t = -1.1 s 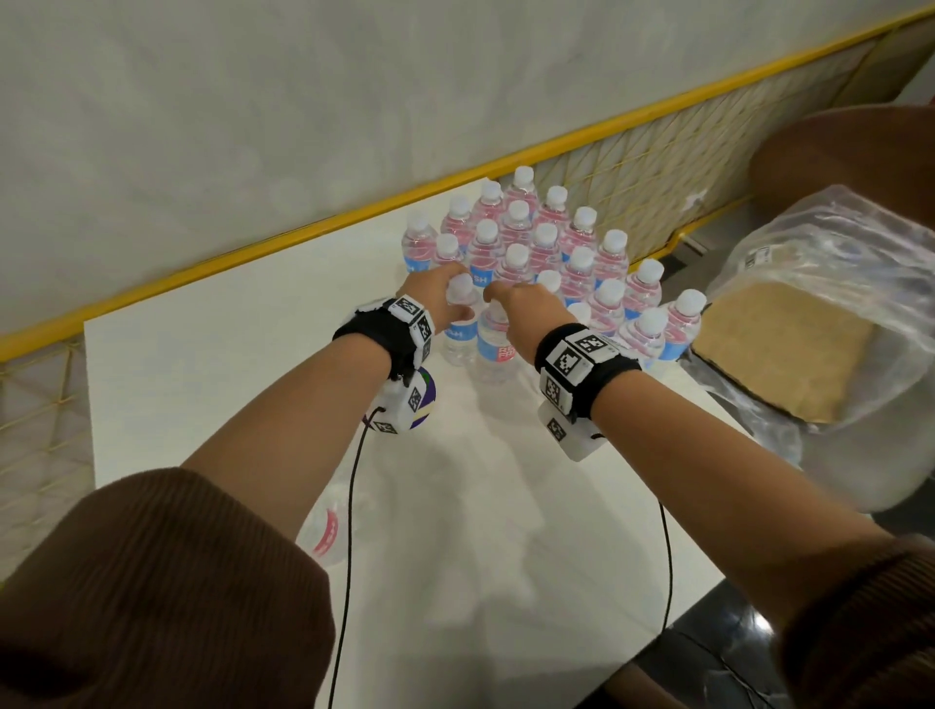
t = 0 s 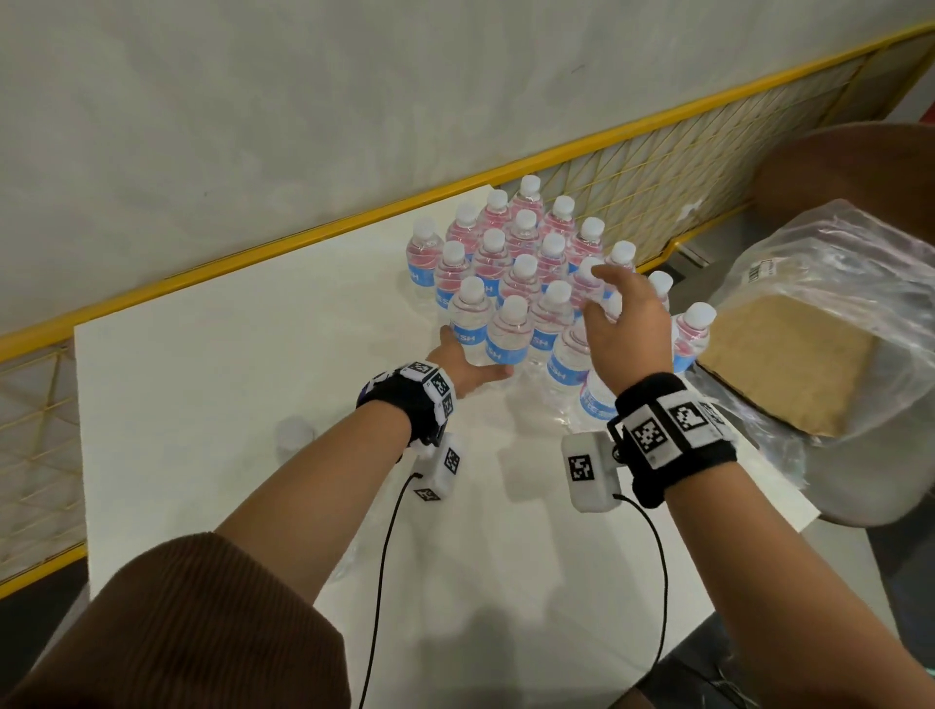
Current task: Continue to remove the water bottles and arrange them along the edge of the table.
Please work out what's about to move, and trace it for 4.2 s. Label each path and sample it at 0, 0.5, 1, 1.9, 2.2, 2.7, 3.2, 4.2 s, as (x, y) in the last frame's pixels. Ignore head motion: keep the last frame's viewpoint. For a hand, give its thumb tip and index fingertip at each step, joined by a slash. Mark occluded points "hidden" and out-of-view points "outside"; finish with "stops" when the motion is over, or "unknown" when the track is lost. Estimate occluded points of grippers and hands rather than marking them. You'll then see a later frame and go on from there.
small water bottle with white cap: (297, 441) (297, 441) (297, 441) (297, 441) (297, 441) (298, 469) (380, 469) (525, 433)
small water bottle with white cap: (322, 549) (322, 549) (322, 549) (322, 549) (322, 549) (301, 548) (395, 519) (565, 459)
left hand: (520, 365)/(457, 324) (518, 362)/(444, 307) (472, 315)/(461, 273) (443, 330)/(431, 309) (350, 383)/(350, 357) (325, 459)/(324, 427) (406, 465)/(395, 436) (549, 427)/(525, 389)
right hand: (592, 299)/(596, 266) (578, 338)/(583, 301) (514, 319)/(505, 293) (502, 351)/(491, 327) (400, 495)/(388, 470) (275, 609)/(289, 503) (391, 554)/(398, 468) (569, 481)/(584, 420)

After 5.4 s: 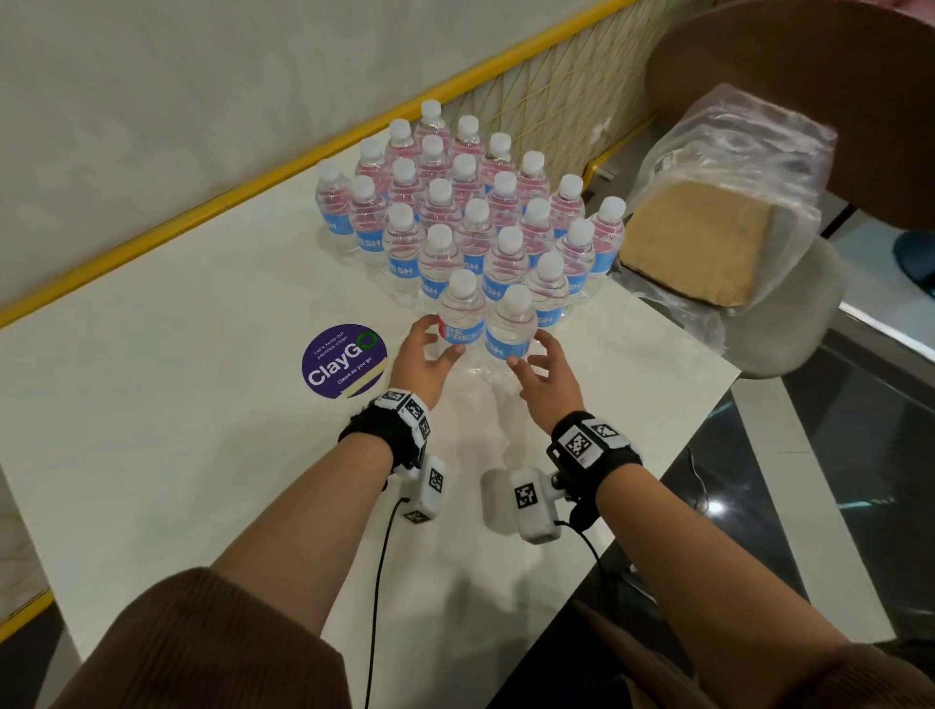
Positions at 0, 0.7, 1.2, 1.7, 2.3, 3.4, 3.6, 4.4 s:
left hand: (464, 342)/(437, 316) (476, 341)/(441, 306) (483, 334)/(448, 303) (481, 332)/(450, 307) (418, 332)/(395, 290) (448, 337)/(375, 286) (483, 328)/(442, 311) (459, 333)/(447, 323)
right hand: (508, 353)/(534, 328) (495, 357)/(527, 331) (504, 351)/(531, 336) (510, 352)/(529, 339) (506, 354)/(524, 343) stops

